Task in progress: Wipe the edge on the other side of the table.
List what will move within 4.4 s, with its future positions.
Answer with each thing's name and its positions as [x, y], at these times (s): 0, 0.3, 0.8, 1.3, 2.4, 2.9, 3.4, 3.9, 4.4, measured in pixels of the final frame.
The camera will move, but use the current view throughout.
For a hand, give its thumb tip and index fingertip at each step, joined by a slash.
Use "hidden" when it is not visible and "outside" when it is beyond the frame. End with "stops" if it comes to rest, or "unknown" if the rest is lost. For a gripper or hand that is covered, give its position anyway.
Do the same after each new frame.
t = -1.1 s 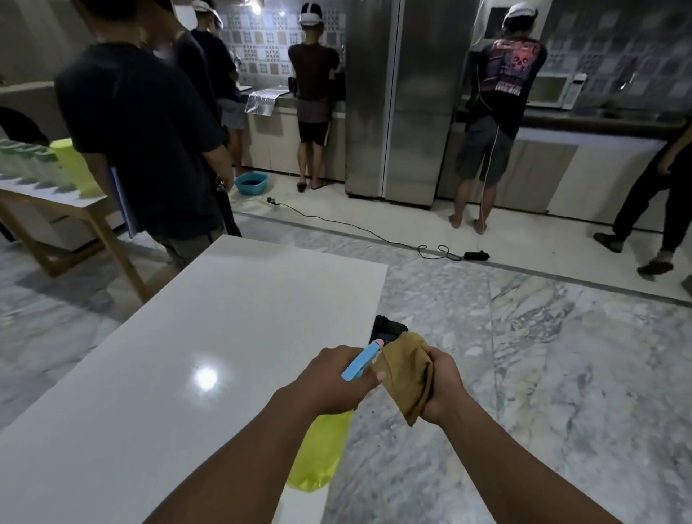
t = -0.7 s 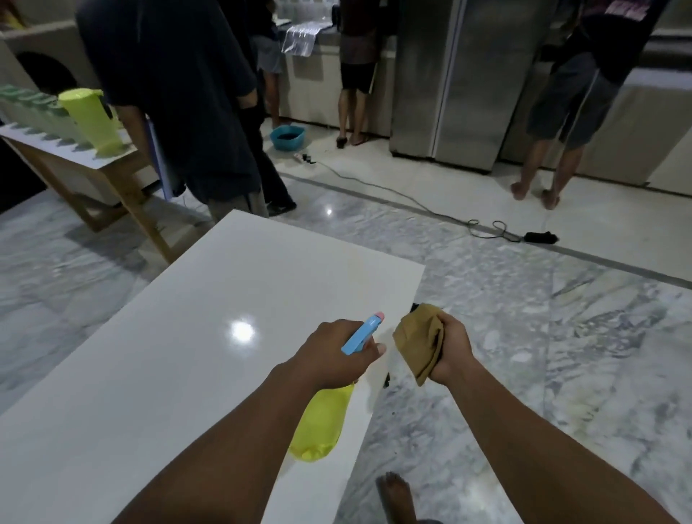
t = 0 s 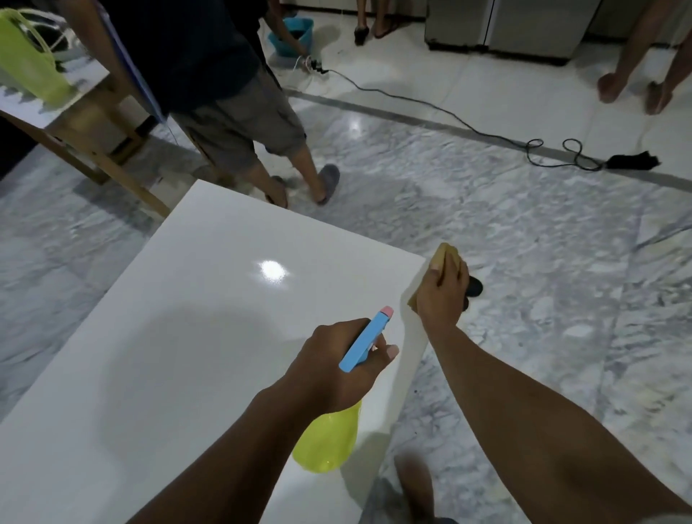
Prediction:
yellow spray bottle with blue trigger: [335, 411] [319, 427] outside outside hidden hidden hidden hidden hidden
brown cloth: [441, 265] [440, 272] [394, 391] outside outside outside outside outside hidden
left hand: [395, 342]/[374, 352] [375, 358]/[357, 363] outside outside unknown
right hand: [436, 270]/[449, 255] [429, 283]/[443, 264] [377, 406]/[396, 379] outside outside outside outside outside unknown

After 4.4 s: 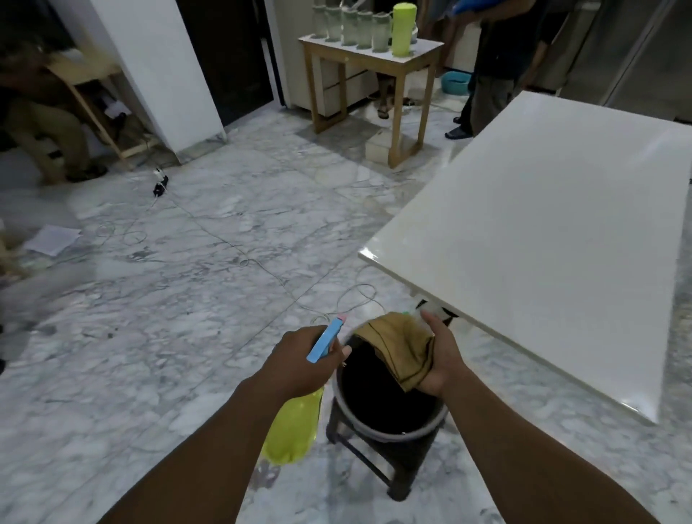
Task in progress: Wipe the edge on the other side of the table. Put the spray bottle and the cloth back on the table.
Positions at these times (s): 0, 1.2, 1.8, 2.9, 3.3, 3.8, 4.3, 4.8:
yellow spray bottle with blue trigger: [297, 406] [249, 199] [320, 130] [454, 152] [454, 156] [456, 166] [459, 173] [439, 186]
brown cloth: [400, 346] [335, 203] [377, 156] [456, 195] [447, 193] [445, 200] [467, 201] [425, 240]
left hand: [347, 345]/[326, 357] [293, 177]/[281, 178] [354, 116]/[349, 120] [483, 151]/[490, 159] [478, 158]/[486, 167] [478, 168]/[490, 177] [477, 171]/[492, 181] [445, 185]/[469, 197]
right hand: [415, 310]/[386, 328] [345, 192]/[339, 196] [386, 151]/[382, 152] [466, 189]/[470, 199] [457, 187]/[463, 198] [455, 193]/[460, 207] [464, 204]/[458, 199] [390, 221]/[408, 233]

